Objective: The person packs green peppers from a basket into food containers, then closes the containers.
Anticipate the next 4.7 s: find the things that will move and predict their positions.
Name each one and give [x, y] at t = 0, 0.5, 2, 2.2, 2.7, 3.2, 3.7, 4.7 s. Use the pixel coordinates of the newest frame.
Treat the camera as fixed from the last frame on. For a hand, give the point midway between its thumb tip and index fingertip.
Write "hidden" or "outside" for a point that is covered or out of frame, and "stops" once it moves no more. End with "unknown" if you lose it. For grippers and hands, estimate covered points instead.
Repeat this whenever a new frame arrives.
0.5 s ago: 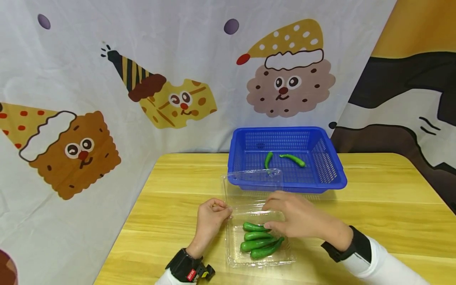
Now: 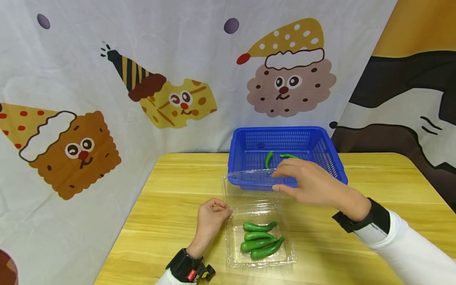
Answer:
light green pepper: [289, 156] [289, 156] [289, 156] [289, 156] [293, 159] [293, 160] [291, 164] [288, 144]
right hand: [275, 186] [280, 153] [294, 155] [295, 158] [294, 162] [297, 159] [296, 167] [291, 148]

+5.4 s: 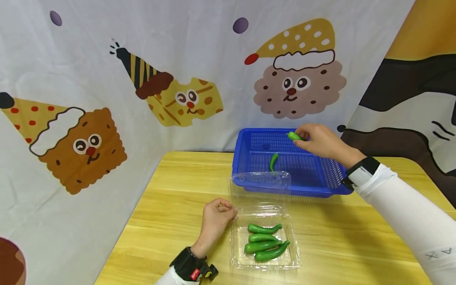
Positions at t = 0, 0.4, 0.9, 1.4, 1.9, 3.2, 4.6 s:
light green pepper: [296, 137] [296, 138] [296, 148] [283, 175] [268, 202] [258, 232] [263, 232]
right hand: [297, 140] [296, 142] [295, 152] [283, 181] [268, 207] [260, 240] [265, 205]

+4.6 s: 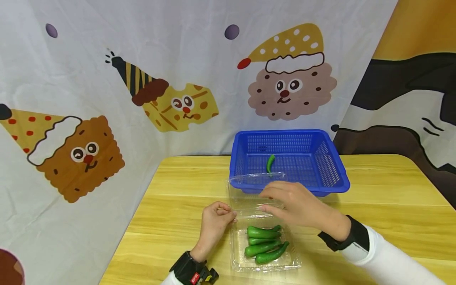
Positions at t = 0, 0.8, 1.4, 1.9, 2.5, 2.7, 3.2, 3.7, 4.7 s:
curved dark green pepper: [270, 163] [270, 163] [270, 163] [270, 163] [270, 163] [270, 163] [266, 163] [270, 155] [275, 144]
right hand: [260, 205] [275, 151] [269, 132] [266, 144] [272, 158] [270, 160] [270, 161] [277, 157] [283, 150]

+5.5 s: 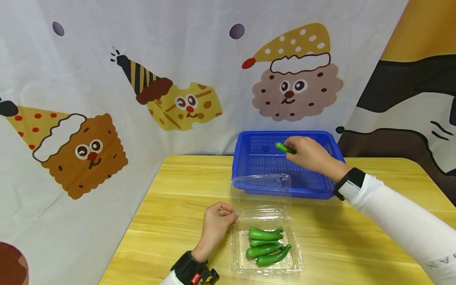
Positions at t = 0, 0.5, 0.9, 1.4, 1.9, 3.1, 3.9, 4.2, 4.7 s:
curved dark green pepper: [286, 149] [283, 152] [285, 157] [283, 174] [273, 208] [267, 256] [272, 255] [283, 254] [283, 254]
right hand: [287, 151] [284, 155] [284, 161] [283, 179] [273, 211] [265, 259] [266, 256] [268, 249] [278, 213]

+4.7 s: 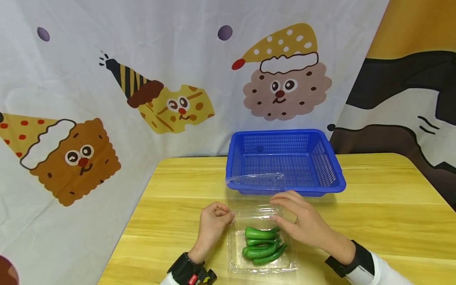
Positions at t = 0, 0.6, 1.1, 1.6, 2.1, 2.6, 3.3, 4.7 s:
clear plastic clamshell container: [260, 228] [262, 227] [268, 226] [276, 223] [282, 223] [283, 227] [284, 233] [283, 235]
left hand: [233, 215] [235, 214] [242, 211] [248, 210] [252, 208] [253, 208] [254, 209] [253, 246]
right hand: [271, 211] [285, 178] [294, 175] [304, 177] [313, 187] [319, 205] [321, 239] [321, 266]

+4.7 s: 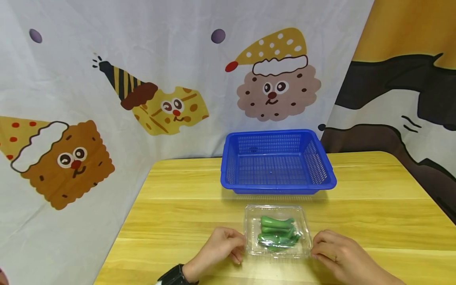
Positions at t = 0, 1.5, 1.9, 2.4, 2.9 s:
left hand: [248, 244] [252, 250] [252, 251] stops

